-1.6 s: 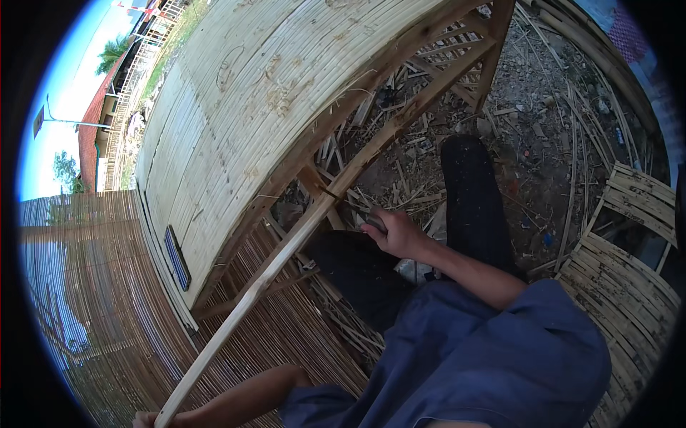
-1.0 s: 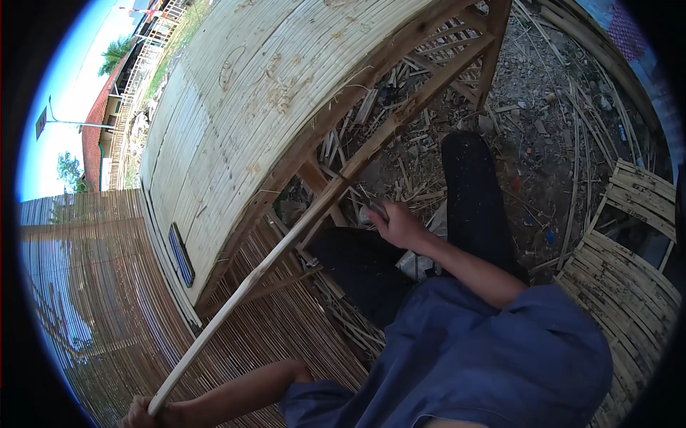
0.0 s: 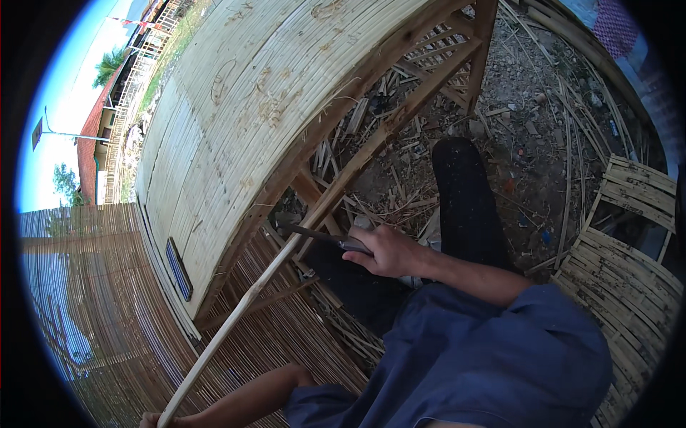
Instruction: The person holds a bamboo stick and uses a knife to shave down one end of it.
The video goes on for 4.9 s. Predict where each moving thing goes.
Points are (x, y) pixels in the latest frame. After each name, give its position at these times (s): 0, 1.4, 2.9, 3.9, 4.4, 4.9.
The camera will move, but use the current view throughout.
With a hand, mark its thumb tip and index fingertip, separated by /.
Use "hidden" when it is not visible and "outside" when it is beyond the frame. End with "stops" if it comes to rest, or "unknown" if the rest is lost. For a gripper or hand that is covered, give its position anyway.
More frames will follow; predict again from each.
knife with dark blade: (332, 240) (351, 200) (342, 214) (348, 204) (337, 226) (326, 238)
right hand: (352, 242)/(362, 232) (360, 213)/(371, 211) (361, 215)/(377, 212) (357, 220)/(367, 215) (355, 233)/(368, 226) (351, 239)/(365, 227)

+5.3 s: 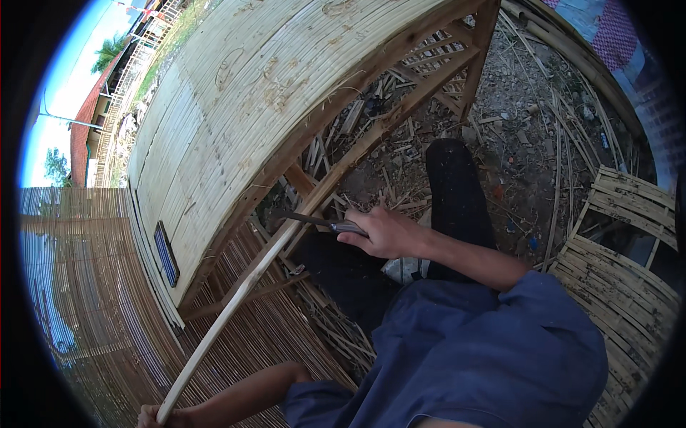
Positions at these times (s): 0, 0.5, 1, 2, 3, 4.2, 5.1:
long bamboo stick: (245, 287) (252, 288) (256, 282) (267, 283) (261, 289) stops
knife with dark blade: (326, 224) (327, 220) (349, 194) (350, 190) (326, 238) (326, 234) (329, 214)
right hand: (347, 227)/(362, 219) (352, 216)/(363, 210) (357, 207)/(363, 200) (360, 203)/(367, 198) (350, 237)/(363, 226) (349, 233)/(361, 222) (351, 220)/(359, 211)

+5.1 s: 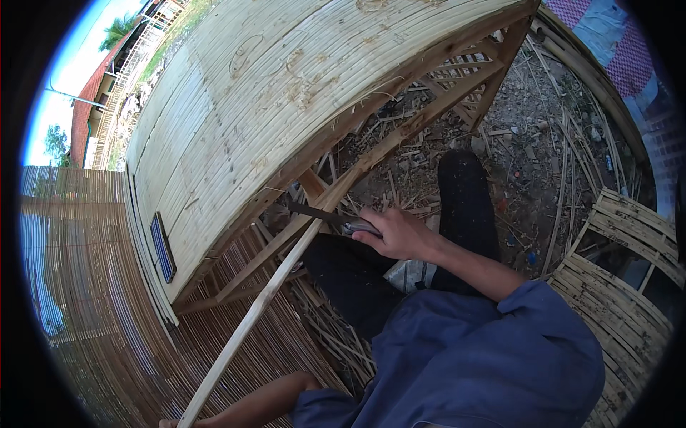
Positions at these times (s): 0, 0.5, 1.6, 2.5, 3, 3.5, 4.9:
knife with dark blade: (339, 219) (342, 228) (349, 210) (339, 225) (338, 227) (366, 196) (353, 210)
right hand: (361, 227)/(370, 218) (357, 245)/(363, 231) (368, 224)/(381, 217) (366, 228)/(372, 213) (365, 225)/(366, 210) (376, 213)/(378, 202) (370, 218)/(376, 206)

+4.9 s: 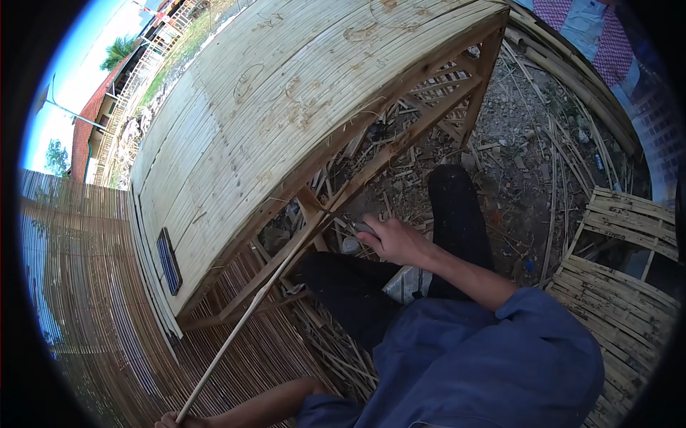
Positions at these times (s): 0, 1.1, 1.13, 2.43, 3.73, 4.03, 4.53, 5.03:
long bamboo stick: (262, 294) (264, 294) (262, 295) (178, 322) (172, 214) (152, 241) (110, 274) (120, 291)
knife with dark blade: (349, 223) (369, 196) (368, 200) (404, 225) (446, 205) (436, 209) (426, 226) (378, 232)
right hand: (366, 229)/(371, 218) (379, 207)/(387, 203) (380, 210)/(388, 204) (413, 236)/(409, 236) (451, 217)/(447, 223) (443, 223)/(440, 229) (432, 236)/(428, 238) (386, 247)/(387, 245)

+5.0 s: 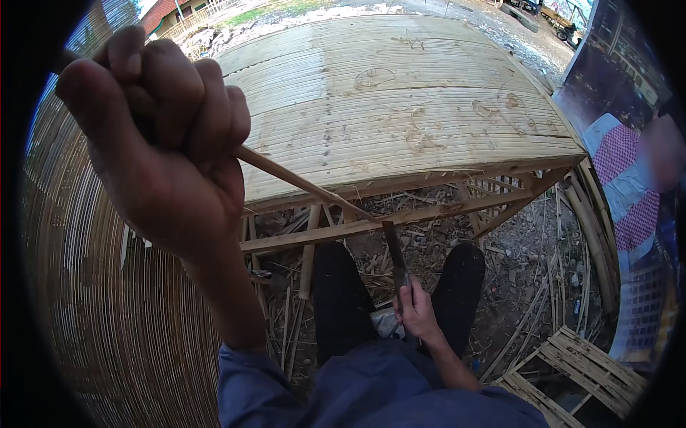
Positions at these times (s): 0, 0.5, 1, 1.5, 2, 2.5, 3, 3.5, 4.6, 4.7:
long bamboo stick: (253, 157) (276, 275) (253, 275) (266, 278) (238, 286) (236, 291) (229, 276) (215, 262) (279, 268) (283, 275)
knife with dark blade: (399, 267) (375, 250) (347, 253) (329, 269) (340, 266) (316, 282) (314, 273) (312, 275) (352, 262) (354, 262)
left hand: (70, 90)/(137, 80) (100, 404)/(128, 370) (83, 375)/(118, 357) unknown
right hand: (401, 283)/(397, 282) (375, 265)/(382, 259) (350, 279)/(355, 268) (338, 293)/(345, 279) (343, 286)/(352, 279) (326, 300)/(337, 286) (327, 299)/(338, 285) (327, 300)/(341, 287) (352, 290)/(364, 282) (351, 291)/(363, 283)

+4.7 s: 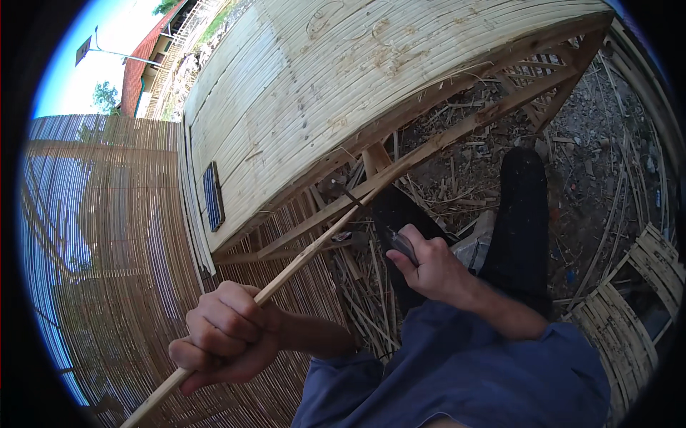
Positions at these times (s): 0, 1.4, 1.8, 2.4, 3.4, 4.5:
long bamboo stick: (268, 290) (278, 287) (278, 290) (274, 285) (277, 285) (268, 268)
knife with dark blade: (382, 223) (399, 233) (337, 225) (392, 223) (389, 210) (340, 239)
left hand: (176, 388)/(212, 358) (185, 389)/(219, 360) (196, 394)/(228, 360) (188, 383)/(220, 350) (195, 379)/(224, 349) (180, 362)/(210, 331)
right hand: (386, 255)/(400, 241) (407, 252)/(414, 242) (358, 248)/(373, 230) (401, 244)/(414, 233) (398, 229)/(414, 222) (363, 263)/(382, 247)

